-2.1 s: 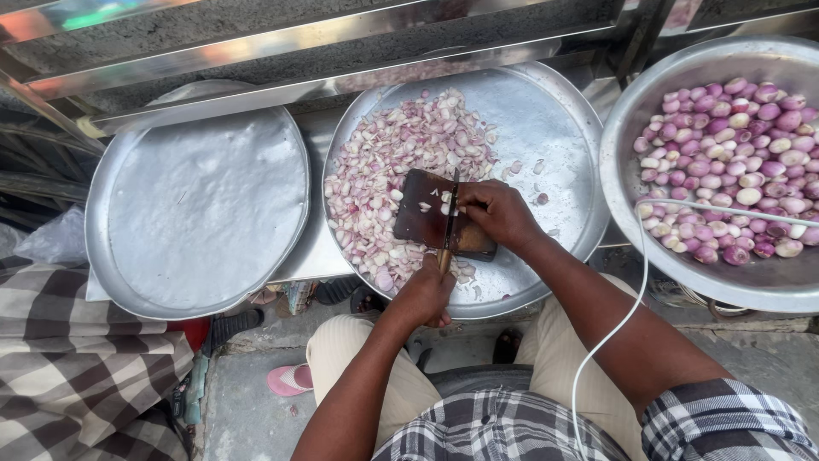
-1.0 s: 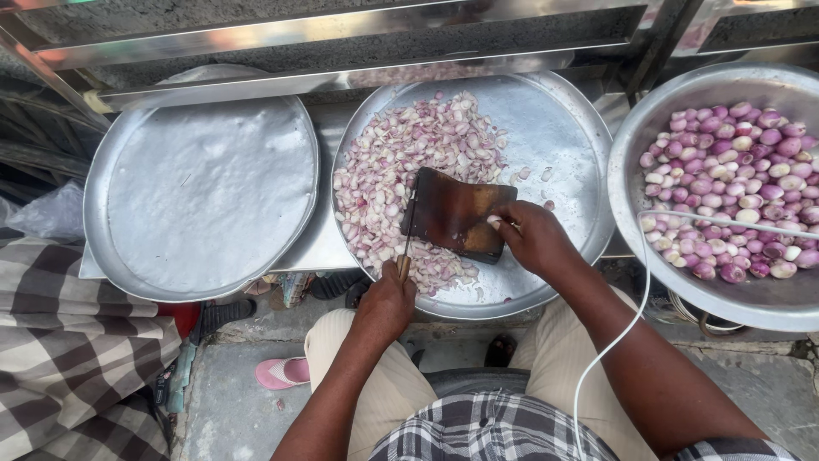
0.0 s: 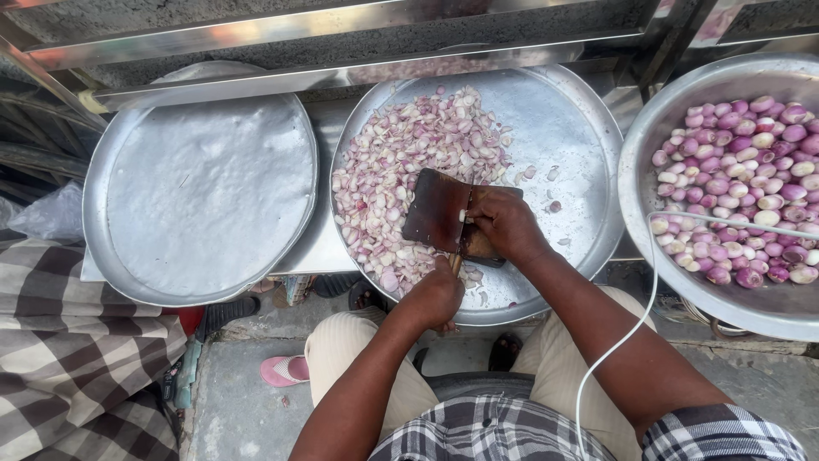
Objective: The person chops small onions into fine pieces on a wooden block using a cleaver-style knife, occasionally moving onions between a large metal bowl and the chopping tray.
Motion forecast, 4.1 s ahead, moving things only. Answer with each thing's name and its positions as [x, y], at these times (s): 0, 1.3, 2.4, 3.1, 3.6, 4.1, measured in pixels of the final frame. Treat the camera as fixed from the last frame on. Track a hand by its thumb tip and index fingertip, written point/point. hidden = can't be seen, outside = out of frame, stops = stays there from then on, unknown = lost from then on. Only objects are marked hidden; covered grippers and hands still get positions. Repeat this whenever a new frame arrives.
wooden-handled knife: [461, 238] [446, 227] [400, 202] [427, 238] [455, 226] [460, 231]
small peeled onion: hidden hidden [541, 211] [492, 209] [472, 215] [467, 210]
left hand: [453, 284]/[440, 274] [447, 272]/[433, 267] [408, 245]/[390, 246] [431, 285]/[415, 281] [459, 270]/[446, 267] [458, 274]/[443, 264]
right hand: [476, 222]/[473, 215] [474, 221]/[468, 215] [544, 213]/[546, 207] [497, 218]/[497, 207] [476, 215]/[478, 209] [473, 213]/[470, 208]

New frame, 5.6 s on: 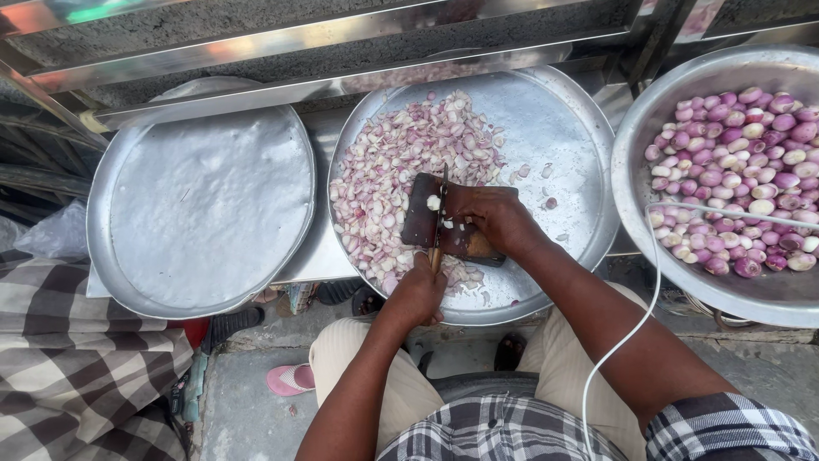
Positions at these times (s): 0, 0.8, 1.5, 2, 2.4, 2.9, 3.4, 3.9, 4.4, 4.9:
wooden-handled knife: [439, 228] [458, 253] [423, 228] [426, 250] [449, 242] [457, 243] [458, 250] [457, 254] [455, 237] [455, 238]
small peeled onion: [449, 219] [466, 217] hidden hidden hidden hidden hidden hidden hidden hidden
small peeled onion: hidden hidden [525, 217] [467, 221] [460, 221] [462, 222] [464, 221] [463, 221] [463, 217] hidden
left hand: [446, 274]/[430, 270] [465, 281]/[456, 279] [415, 263]/[401, 257] [428, 294]/[413, 287] [455, 284]/[442, 280] [461, 281]/[446, 278] [463, 283]/[449, 278] [463, 283]/[454, 277] [462, 279]/[444, 271] [460, 276]/[449, 273]
right hand: [467, 220]/[460, 214] [469, 217]/[466, 212] [525, 223]/[527, 211] [471, 225]/[471, 214] [466, 223]/[465, 217] [468, 225]/[466, 218] [467, 224]/[466, 219] [466, 224]/[466, 218] [465, 223]/[465, 219] [489, 205]/[484, 193]

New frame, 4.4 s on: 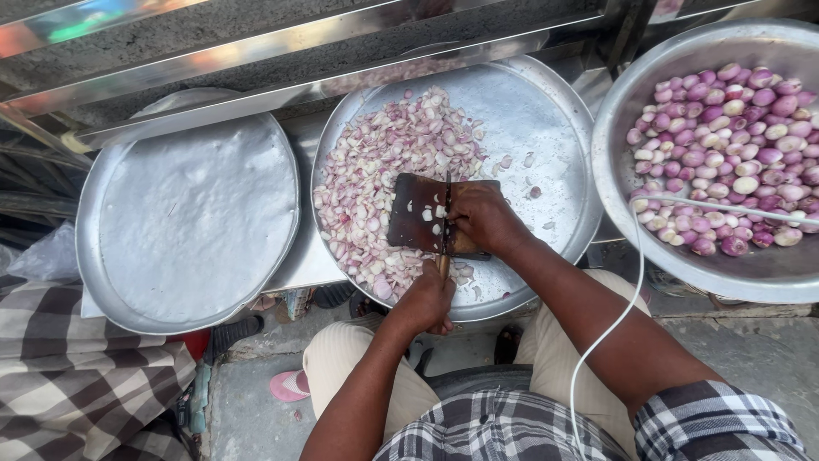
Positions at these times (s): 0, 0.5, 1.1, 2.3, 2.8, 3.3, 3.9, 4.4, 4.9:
wooden-handled knife: [445, 237] [443, 239] [419, 235] [453, 241] [451, 244] [440, 235] [444, 241] [441, 237] [426, 241]
small peeled onion: hidden hidden [488, 200] [456, 215] [456, 212] [449, 213] [448, 215] [448, 214] hidden
left hand: [453, 279]/[437, 272] [452, 276]/[441, 274] [426, 285]/[410, 281] [456, 282]/[442, 277] [459, 283]/[446, 281] [443, 274]/[429, 272] [449, 278]/[431, 269] [447, 274]/[432, 270] [410, 283]/[399, 276]
right hand: [455, 223]/[455, 219] [477, 203]/[471, 192] [487, 206]/[486, 195] [464, 221]/[463, 216] [465, 218]/[461, 212] [458, 219]/[454, 214] [453, 222]/[454, 219] [454, 221]/[451, 216] [486, 191]/[473, 185]

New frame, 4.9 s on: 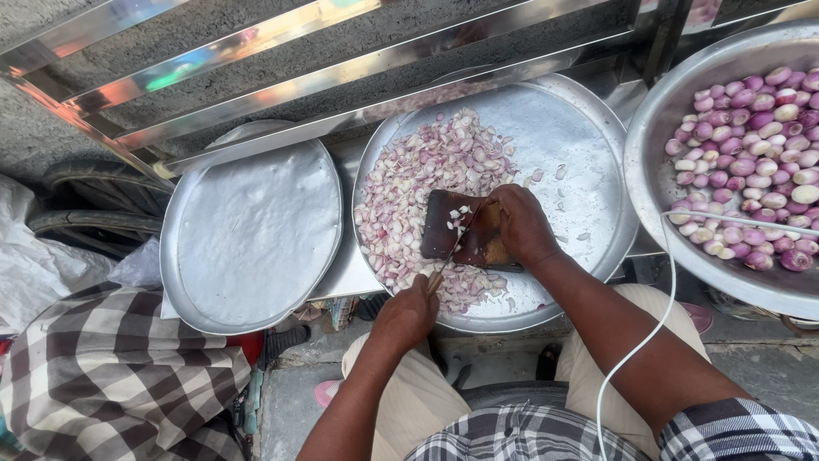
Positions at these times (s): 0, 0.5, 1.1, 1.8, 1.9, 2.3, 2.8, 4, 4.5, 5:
wooden-handled knife: [450, 256] [414, 225] [411, 183] [417, 204] stops
large steel bowl of peeled onions: [760, 172] [760, 172] [760, 172] [812, 195] [807, 195] outside stops
handful of peeled onions: hidden hidden hidden hidden hidden hidden [736, 220] [757, 175] [747, 170] [772, 145]
left hand: [433, 295]/[423, 289] [416, 266]/[401, 260] [442, 220]/[424, 200] [664, 249]/[663, 215] [669, 246]/[668, 209] [706, 219]/[691, 175] [691, 181]/[671, 158] [768, 178]/[738, 159] [748, 173]/[731, 157] [777, 155]/[764, 130]
right hand: [505, 207]/[492, 202] [495, 215]/[485, 202] [677, 230]/[682, 213] outside outside outside [801, 235]/outside [777, 177]/[748, 184] [752, 172]/[736, 169] [788, 145]/[783, 141]

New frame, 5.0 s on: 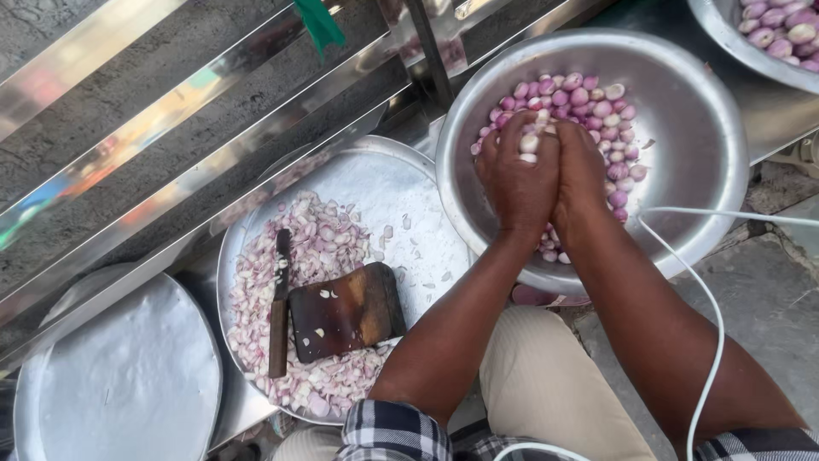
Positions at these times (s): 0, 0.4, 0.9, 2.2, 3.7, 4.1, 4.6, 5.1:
handful of peeled onions: [535, 138] [402, 230] [421, 266] [430, 282] stops
handful of peeled onions: hidden hidden hidden [566, 123] [546, 144] [429, 247] [440, 229] [439, 233]
left hand: [550, 140]/[533, 120] [411, 220]/[399, 212] [430, 257]/[422, 255] [537, 134]/[508, 115] [552, 152]/[535, 126] [437, 239]/[421, 222] [444, 223]/[438, 214] [429, 233]/[432, 219]
right hand: [558, 124]/[554, 122] [426, 212]/[418, 211] [436, 245]/[435, 250] [617, 92]/[622, 100] [566, 139]/[561, 130] [443, 231]/[442, 228] [440, 230]/[438, 228] [451, 247]/[453, 219]

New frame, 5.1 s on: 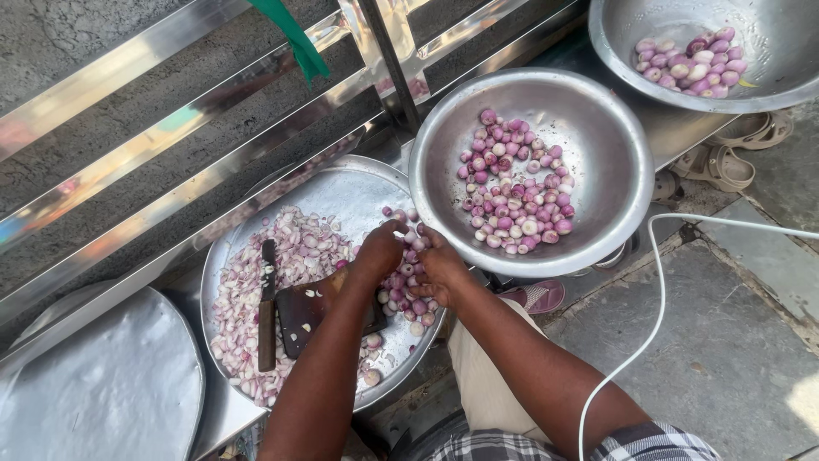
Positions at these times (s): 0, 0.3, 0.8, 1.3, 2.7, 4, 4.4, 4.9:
wooden-handled knife: [267, 303] [267, 303] [267, 303] [275, 301] [276, 339] [347, 342] [360, 350] [359, 333]
large steel bowl of peeled onions: [532, 173] [532, 173] [516, 163] [553, 148] [535, 153] stops
left hand: [400, 243]/[402, 232] [389, 245]/[389, 227] [357, 338]/[357, 322] [286, 360]/[269, 347] [293, 376]/[293, 376] [353, 378]/[357, 380] [362, 370]/[372, 372] [370, 381]/[345, 367]
right hand: [419, 252]/[420, 230] [444, 245]/[440, 235] [482, 270]/[471, 240] [506, 264]/[502, 219] [383, 235]/[377, 236] [358, 306]/[347, 294] [351, 301]/[348, 292] [355, 301]/[353, 291]

